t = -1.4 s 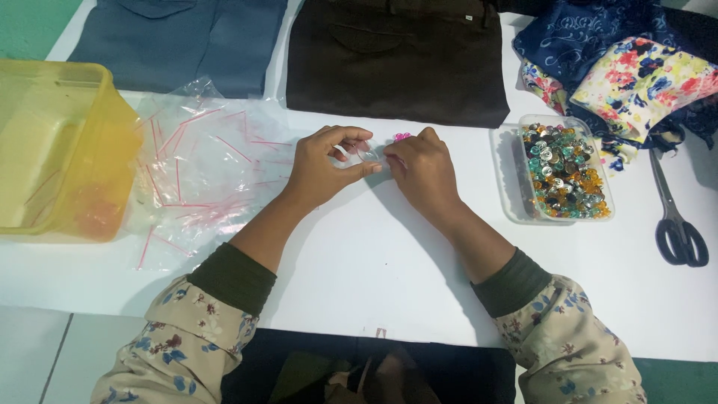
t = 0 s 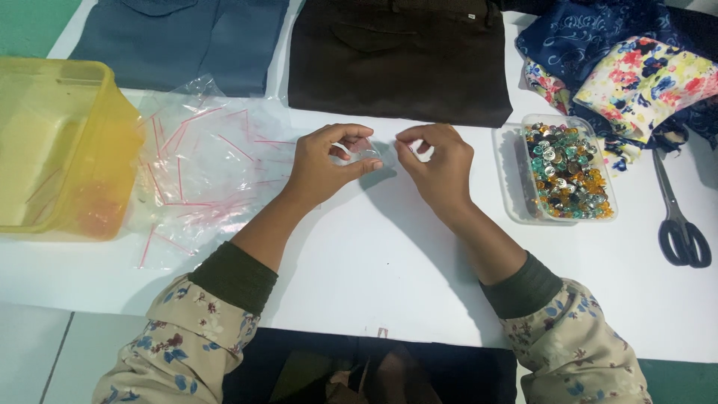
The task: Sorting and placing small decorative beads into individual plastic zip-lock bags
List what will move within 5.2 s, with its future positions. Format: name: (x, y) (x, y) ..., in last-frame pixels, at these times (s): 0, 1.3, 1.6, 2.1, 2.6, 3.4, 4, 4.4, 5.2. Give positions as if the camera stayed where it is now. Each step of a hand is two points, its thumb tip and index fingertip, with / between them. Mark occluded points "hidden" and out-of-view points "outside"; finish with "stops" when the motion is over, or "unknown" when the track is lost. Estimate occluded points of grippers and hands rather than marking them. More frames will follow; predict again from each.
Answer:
right hand: (397, 141)/(400, 139) (392, 139)/(394, 134) (380, 146)/(376, 141) (399, 145)/(395, 139) (398, 143)/(393, 133) (422, 131)/(420, 122) (408, 144)/(408, 137) (378, 139)/(383, 135) (412, 141)/(401, 133)

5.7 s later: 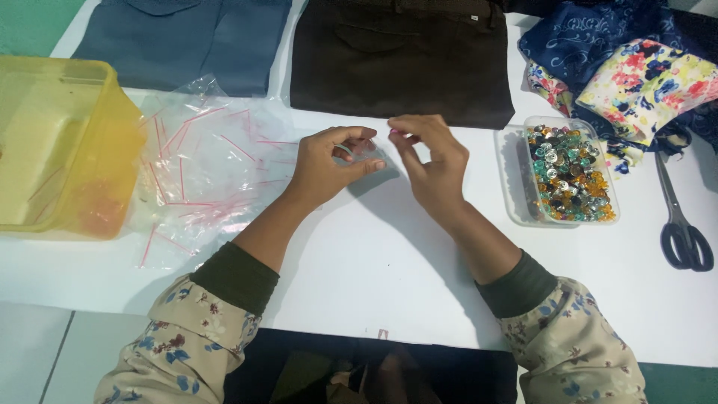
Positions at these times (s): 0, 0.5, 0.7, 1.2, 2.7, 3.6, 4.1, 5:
small clear zip-lock bag: (362, 153) (361, 152) (364, 151) (364, 151) (361, 164) outside (33, 197) (80, 188)
pink beads: (397, 134) (402, 137) (403, 139) hidden (359, 177) outside (54, 209) (96, 188)
left hand: (384, 165)/(374, 135) (383, 163)/(374, 133) (383, 163)/(374, 131) (382, 163)/(371, 119) (364, 134)/(365, 129) outside outside (34, 214)/(41, 216)
right hand: (392, 133)/(389, 123) (400, 130)/(391, 117) (406, 143)/(399, 125) (401, 139)/(395, 131) (364, 151)/(364, 145) (1, 138)/(11, 137) (71, 198)/(62, 199) (85, 177)/(83, 177)

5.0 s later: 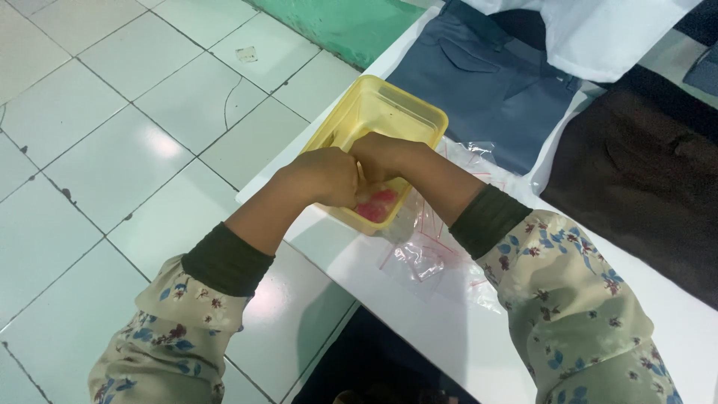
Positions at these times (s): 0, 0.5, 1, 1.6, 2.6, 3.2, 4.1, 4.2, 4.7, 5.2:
amber bead: hidden hidden hidden hidden hidden hidden hidden hidden outside (631, 274)
left hand: (348, 201)/(340, 198) (360, 167)/(362, 166) (636, 299)/(635, 293) outside outside outside outside outside outside (622, 276)/(638, 273)
right hand: (376, 182)/(365, 176) (394, 143)/(380, 135) (657, 320)/(647, 298) outside outside outside outside outside outside (654, 277)/(664, 275)

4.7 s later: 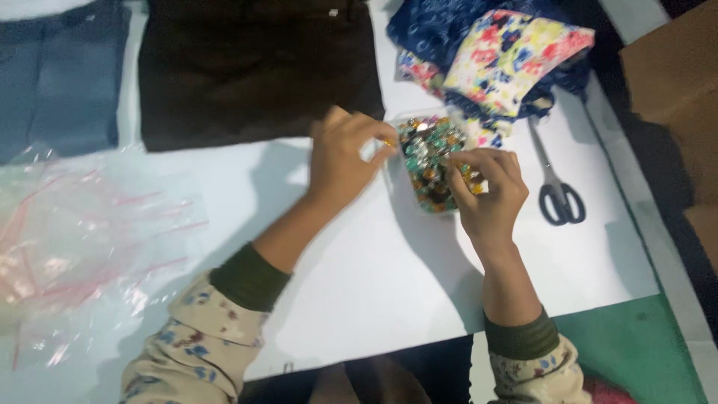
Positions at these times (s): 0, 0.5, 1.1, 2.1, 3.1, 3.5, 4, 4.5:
amber bead: (388, 144) (268, 156) stops
left hand: (392, 152)/(397, 139) (268, 162)/(267, 153) (269, 158)/(263, 149) (442, 171)/(447, 152) (449, 165)/(462, 150) (371, 177)/(377, 160) (272, 166)/(267, 163) (267, 167)/(258, 160)
right hand: (452, 164)/(453, 155) (276, 147)/(276, 141) (280, 152)/(278, 149) (459, 180)/(457, 163) (459, 178)/(458, 163) (433, 158)/(430, 152) (282, 162)/(280, 155) (285, 167)/(278, 159)

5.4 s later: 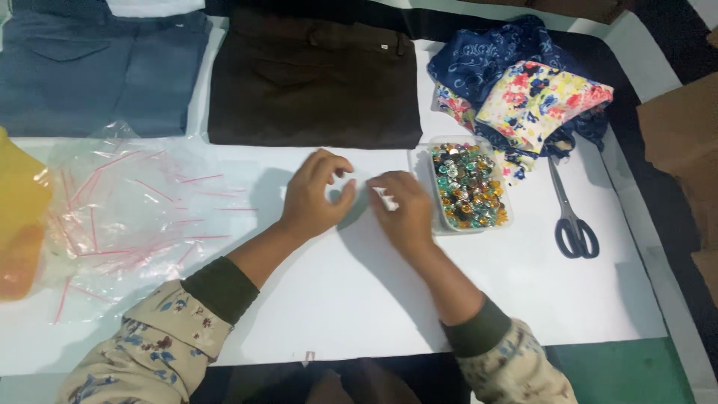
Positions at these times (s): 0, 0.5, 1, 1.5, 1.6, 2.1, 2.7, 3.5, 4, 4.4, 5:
amber bead: hidden hidden hidden (448, 190) (434, 193) (320, 183) (313, 175) stops
left hand: (350, 181)/(349, 174) (455, 195)/(459, 185) (455, 195)/(457, 191) (454, 191)/(451, 186) (432, 198)/(431, 188) (318, 189)/(316, 180) (312, 180)/(309, 172) (363, 204)/(371, 193) (448, 210)/(454, 201) (445, 207)/(451, 201) (437, 206)/(451, 191)
right hand: (373, 191)/(369, 185) (470, 212)/(468, 198) (468, 214)/(466, 203) (473, 205)/(472, 196) (473, 203)/(472, 195) (444, 186)/(441, 174) (328, 178)/(322, 166) (416, 197)/(410, 185) (514, 217)/(502, 201) (507, 219)/(499, 202) (499, 207)/(493, 183)

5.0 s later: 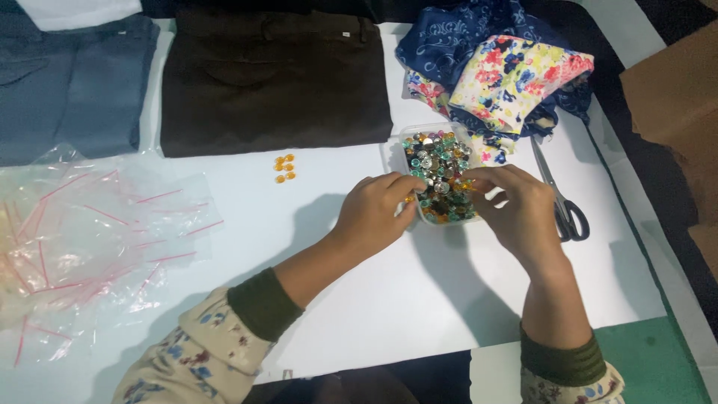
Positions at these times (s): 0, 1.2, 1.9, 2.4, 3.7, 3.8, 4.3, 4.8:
amber bead: (409, 199) (271, 198) stops
amber bead: (468, 184) hidden (280, 194) hidden hidden hidden hidden hidden
small clear zip-lock bag: hidden hidden (167, 225) (196, 208) (239, 232) (241, 231) (233, 232) (229, 222)
left hand: (409, 204)/(421, 186) (230, 209)/(229, 181) (176, 231)/(170, 216) (201, 203)/(198, 204) (243, 233)/(229, 235) (249, 239)/(231, 235) (259, 255)/(257, 209) (252, 234)/(251, 203)
right hand: (474, 199)/(465, 175) (274, 193)/(260, 185) (197, 218)/(194, 216) (209, 198)/(198, 183) (235, 232)/(229, 228) (244, 230)/(237, 224) (246, 237)/(239, 226) (252, 200)/(245, 195)

